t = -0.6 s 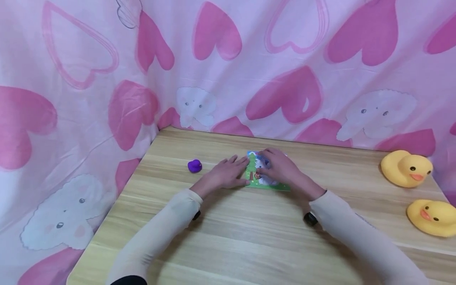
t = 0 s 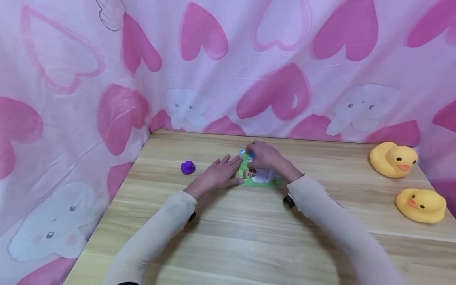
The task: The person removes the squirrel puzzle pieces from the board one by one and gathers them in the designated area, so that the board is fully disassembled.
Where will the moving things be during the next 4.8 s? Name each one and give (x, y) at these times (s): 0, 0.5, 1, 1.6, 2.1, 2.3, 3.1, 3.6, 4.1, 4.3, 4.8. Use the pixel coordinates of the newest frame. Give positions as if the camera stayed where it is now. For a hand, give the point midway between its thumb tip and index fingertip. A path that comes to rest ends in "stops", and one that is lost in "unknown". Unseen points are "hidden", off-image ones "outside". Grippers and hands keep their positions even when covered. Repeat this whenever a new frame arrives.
puzzle corner piece with treetop and rainbow: (246, 156) (247, 156) (247, 156) (247, 156) (249, 155) (260, 152) (292, 160) stops
right hand: (249, 160) (250, 161) (250, 160) (249, 159) (252, 156) (262, 152) (296, 161) (278, 154) (260, 160) stops

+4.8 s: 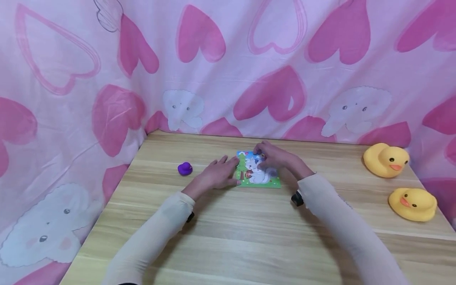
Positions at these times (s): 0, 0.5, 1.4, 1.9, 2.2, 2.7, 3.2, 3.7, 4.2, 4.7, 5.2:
puzzle piece with sky and squirrel ear: (257, 158) (257, 158) (261, 154) (298, 158) (305, 162) hidden hidden hidden hidden (304, 164) (304, 164)
puzzle corner piece with cloud and small trees: (270, 160) (270, 160) (270, 160) (270, 160) (270, 160) (270, 160) (270, 160) (268, 159) (268, 160) (290, 155) (319, 164)
right hand: (257, 161) (258, 160) (264, 155) (299, 158) (308, 164) (297, 160) (271, 162) (269, 163) (271, 159) (294, 155) (322, 165)

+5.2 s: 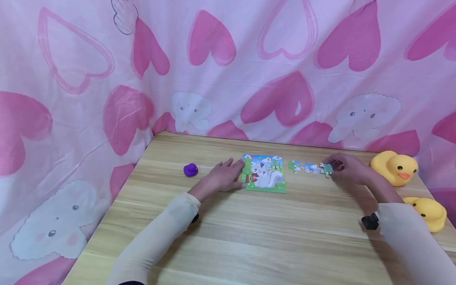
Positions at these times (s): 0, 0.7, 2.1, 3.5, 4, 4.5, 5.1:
puzzle piece with tree and squirrel cheek: (251, 173) (251, 173) (250, 171) (251, 170) (253, 169) (283, 174) (298, 181)
right hand: (329, 170) (326, 167) (253, 171) (251, 172) (253, 171) (284, 177) (297, 183)

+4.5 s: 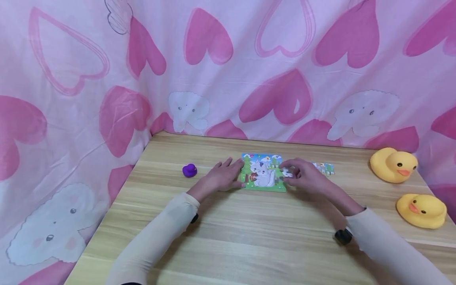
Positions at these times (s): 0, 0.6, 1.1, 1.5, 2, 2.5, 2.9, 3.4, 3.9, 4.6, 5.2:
puzzle piece with tree and squirrel cheek: (283, 173) (298, 179) (296, 179) hidden hidden hidden hidden hidden hidden (295, 180) (295, 180)
puzzle piece with squirrel face: (262, 172) (262, 172) (262, 172) (262, 172) (262, 172) (262, 172) (263, 171) (263, 170) (262, 170) (295, 170) (313, 182)
right hand: (283, 176) (297, 181) (296, 181) (282, 178) (264, 173) (264, 172) (264, 171) (263, 170) (264, 169) (297, 170) (316, 181)

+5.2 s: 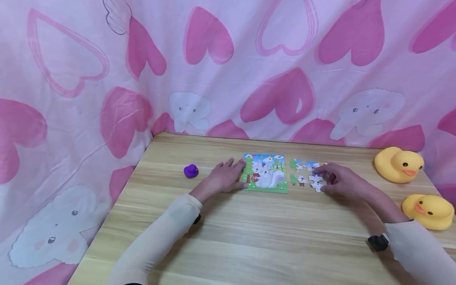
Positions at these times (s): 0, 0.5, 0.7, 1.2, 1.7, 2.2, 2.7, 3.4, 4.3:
puzzle piece with squirrel tail: (277, 173) (277, 173) (277, 173) (277, 173) (276, 173) (276, 172) (276, 172) (277, 171) (332, 182)
right hand: (320, 182) (315, 180) (302, 177) (279, 173) (275, 175) (276, 175) (276, 173) (278, 173) (333, 184)

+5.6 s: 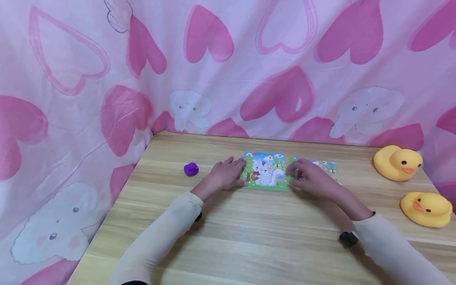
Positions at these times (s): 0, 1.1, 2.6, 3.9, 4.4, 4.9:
puzzle corner piece with trunk and grass: (252, 180) (251, 180) (252, 178) (299, 196) (299, 200) (299, 200)
right hand: (291, 179) (254, 179) (254, 180) (302, 199) (285, 187) (266, 182)

